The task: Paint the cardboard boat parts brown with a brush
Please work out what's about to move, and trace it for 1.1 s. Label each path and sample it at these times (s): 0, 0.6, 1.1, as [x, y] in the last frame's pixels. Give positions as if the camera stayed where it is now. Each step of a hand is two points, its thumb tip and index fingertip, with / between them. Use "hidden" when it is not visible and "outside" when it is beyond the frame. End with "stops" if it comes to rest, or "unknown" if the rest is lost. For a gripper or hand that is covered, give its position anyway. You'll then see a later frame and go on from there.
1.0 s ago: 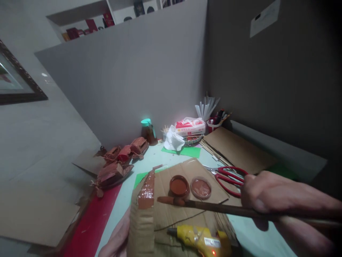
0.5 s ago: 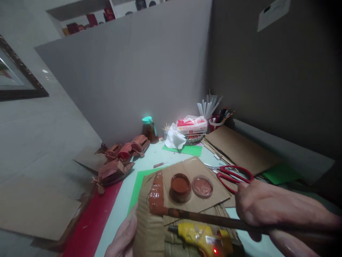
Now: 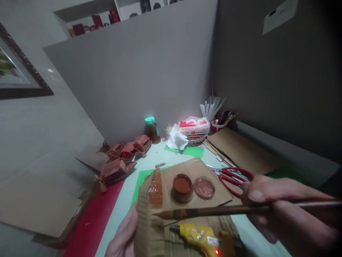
long wooden paintbrush: [251, 209] [243, 202] [247, 203]
left hand: [134, 211]/[144, 190] [140, 213]/[144, 187] [135, 210]/[140, 184]
right hand: [261, 196]/[256, 194] [243, 190]/[236, 195] [251, 209]/[245, 196]

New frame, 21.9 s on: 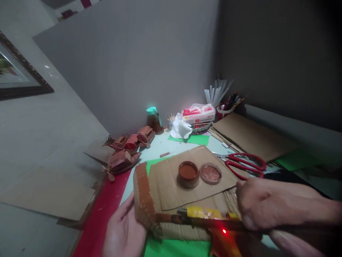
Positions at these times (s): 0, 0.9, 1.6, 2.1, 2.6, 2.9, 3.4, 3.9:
cardboard boat hull: [145, 200] [148, 201] [150, 201] [152, 202] [150, 200] [151, 199] [152, 192] [155, 185]
long wooden paintbrush: hidden [253, 214] [247, 217] [241, 220] [251, 206] [259, 195] [269, 184] [298, 159]
left hand: [135, 191]/[143, 186] [140, 194]/[148, 184] [143, 192]/[148, 181] [142, 192]/[152, 185] [144, 194]/[151, 187] [140, 191]/[148, 176] [138, 193]/[147, 181] [145, 194]/[147, 176]

